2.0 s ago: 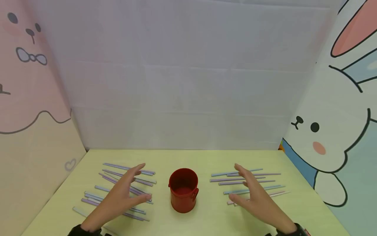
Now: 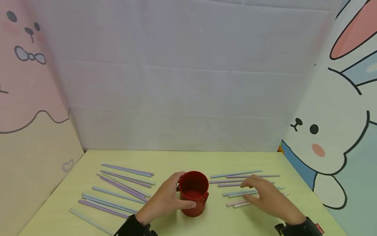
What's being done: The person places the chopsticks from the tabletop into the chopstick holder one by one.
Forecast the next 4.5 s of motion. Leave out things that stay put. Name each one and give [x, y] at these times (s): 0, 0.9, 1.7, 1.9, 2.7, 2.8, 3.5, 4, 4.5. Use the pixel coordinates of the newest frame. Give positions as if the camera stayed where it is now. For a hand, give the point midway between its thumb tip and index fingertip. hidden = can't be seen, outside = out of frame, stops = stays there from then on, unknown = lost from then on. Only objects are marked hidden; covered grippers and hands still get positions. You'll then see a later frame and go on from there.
white chopstick: [259, 201] [261, 202] [258, 193] [251, 177] [204, 154] [203, 157] [195, 170] [194, 170] [191, 170]
right hand: [240, 192] [250, 205] [252, 194] [247, 176] [205, 148] [204, 151] [194, 164] [195, 165] [208, 161]

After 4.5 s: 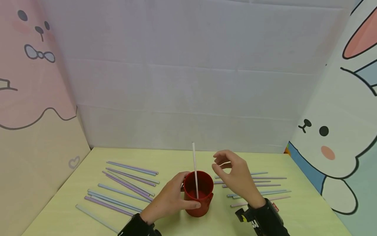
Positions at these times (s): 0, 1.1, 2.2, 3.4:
right hand: [213, 162] [249, 197] [247, 203] unknown

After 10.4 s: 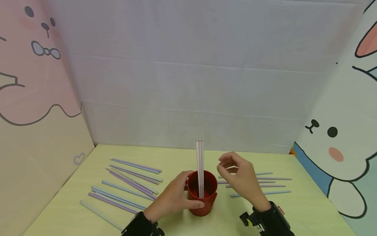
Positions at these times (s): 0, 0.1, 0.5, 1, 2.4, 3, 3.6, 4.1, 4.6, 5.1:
light blue chopstick: [261, 193] [261, 193] [261, 193] [261, 193] [262, 196] [243, 178] [235, 159] [223, 150] [214, 163] [211, 169]
right hand: [218, 164] [222, 164] [237, 173] [243, 186] [245, 197] [241, 178] [241, 155] [230, 143] [218, 151] [213, 160]

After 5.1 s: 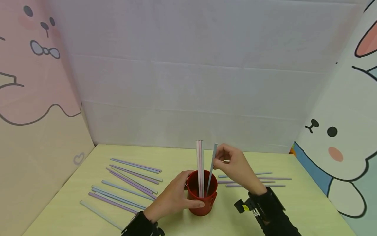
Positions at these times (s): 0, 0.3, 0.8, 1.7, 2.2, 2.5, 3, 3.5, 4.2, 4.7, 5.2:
light blue chopstick: [211, 169] [210, 170] [204, 169] stops
purple chopstick: [255, 186] [255, 186] [255, 186] [255, 186] [255, 185] [256, 188] [251, 192] [245, 165] [223, 151] [216, 161] [213, 168]
right hand: [213, 160] [211, 159] [220, 159] [242, 183] [244, 191] [245, 191] [246, 191] [243, 161] [224, 148] [217, 156] [213, 163]

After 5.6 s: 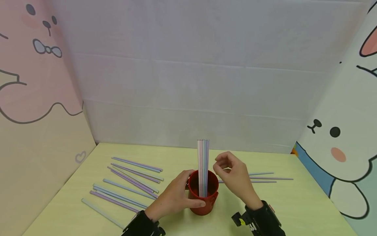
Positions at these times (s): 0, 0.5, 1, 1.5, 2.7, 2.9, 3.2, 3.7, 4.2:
purple chopstick: [247, 182] [247, 182] [247, 182] [247, 182] [243, 178] [244, 171] [239, 155] [228, 148] [220, 161]
right hand: [215, 164] [227, 161] [236, 174] [236, 183] [238, 178] [238, 165] [238, 151] [229, 145] [221, 157]

